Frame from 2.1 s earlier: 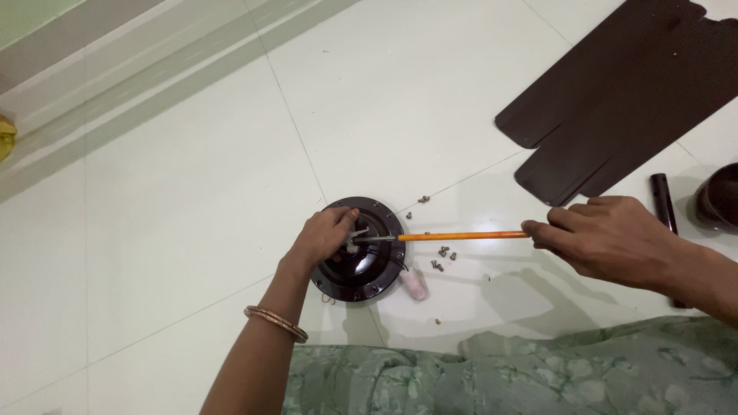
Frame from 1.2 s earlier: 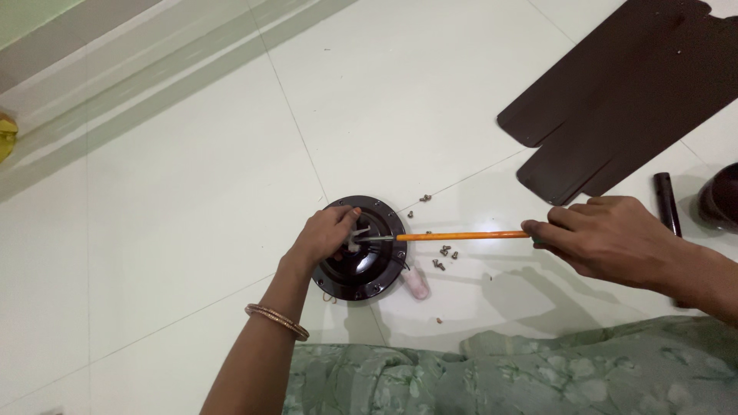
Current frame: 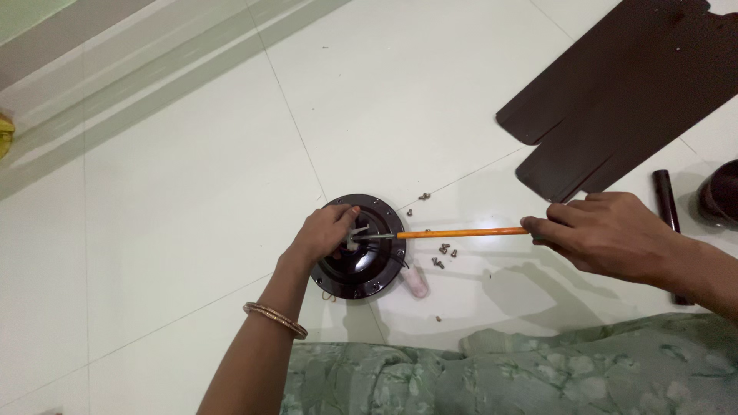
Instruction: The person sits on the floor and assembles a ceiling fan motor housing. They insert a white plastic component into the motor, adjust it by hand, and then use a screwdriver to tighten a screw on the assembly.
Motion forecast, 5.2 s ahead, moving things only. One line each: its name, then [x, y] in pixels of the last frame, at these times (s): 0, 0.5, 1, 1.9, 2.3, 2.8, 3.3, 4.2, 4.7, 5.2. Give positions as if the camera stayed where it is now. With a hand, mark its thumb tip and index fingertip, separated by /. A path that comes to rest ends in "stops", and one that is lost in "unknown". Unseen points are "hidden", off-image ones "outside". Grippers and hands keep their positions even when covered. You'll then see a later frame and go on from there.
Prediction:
right hand: [543, 248]/[525, 221] [539, 243]/[532, 216] [536, 231]/[543, 213] [533, 241]/[559, 235] [525, 241]/[547, 260] [550, 256]/[545, 234] [541, 244]/[537, 225] [538, 248]/[533, 224] [534, 247]/[539, 226] [530, 265]/[532, 230]

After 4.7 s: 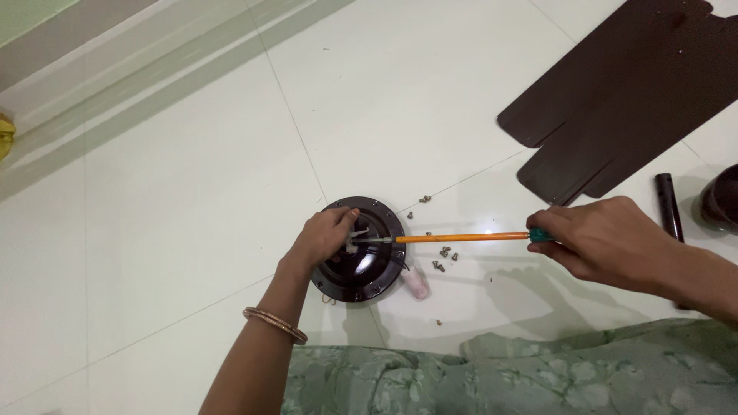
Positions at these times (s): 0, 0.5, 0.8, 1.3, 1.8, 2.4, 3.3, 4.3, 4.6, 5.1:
right hand: [534, 252]/[539, 231] [530, 269]/[532, 235] [533, 257]/[548, 240] [529, 245]/[544, 238] [527, 257]/[547, 241] [537, 251]/[551, 228] [530, 245]/[536, 230] stops

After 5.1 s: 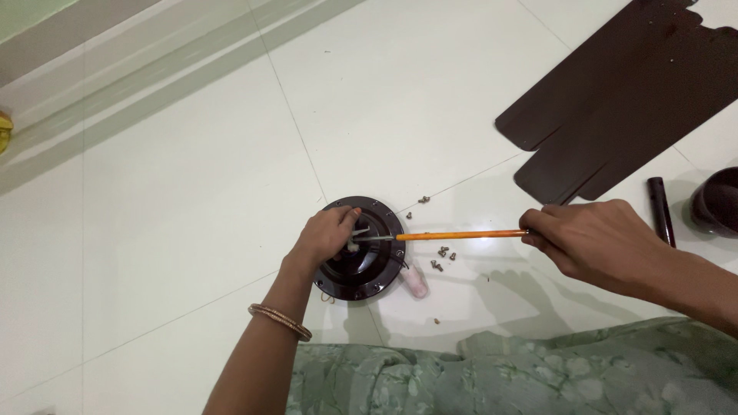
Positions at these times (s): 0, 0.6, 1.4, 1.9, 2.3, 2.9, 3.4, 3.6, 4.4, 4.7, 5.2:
right hand: [527, 243]/[534, 231] [524, 246]/[532, 229] [521, 244]/[538, 259] [531, 246]/[540, 229] [528, 246]/[531, 231] [532, 247]/[535, 237] [530, 249]/[536, 241] [531, 249]/[537, 243] [524, 262]/[546, 259] [521, 253]/[549, 257] [528, 267]/[527, 249]

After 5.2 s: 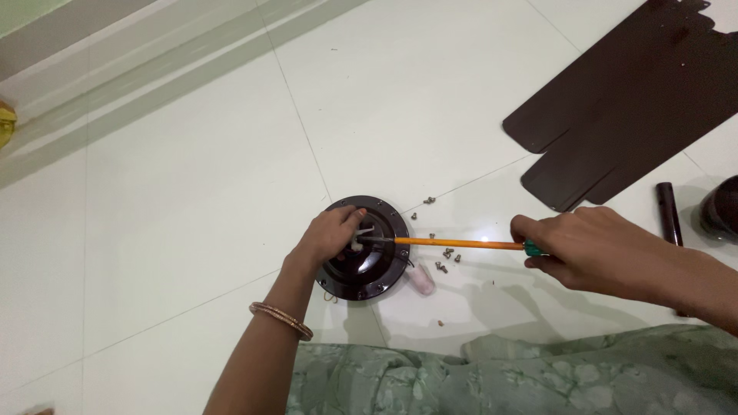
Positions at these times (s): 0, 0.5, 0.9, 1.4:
right hand: [534, 269]/[533, 251] [528, 253]/[538, 245] [532, 259]/[532, 241] [545, 261]/[538, 236]

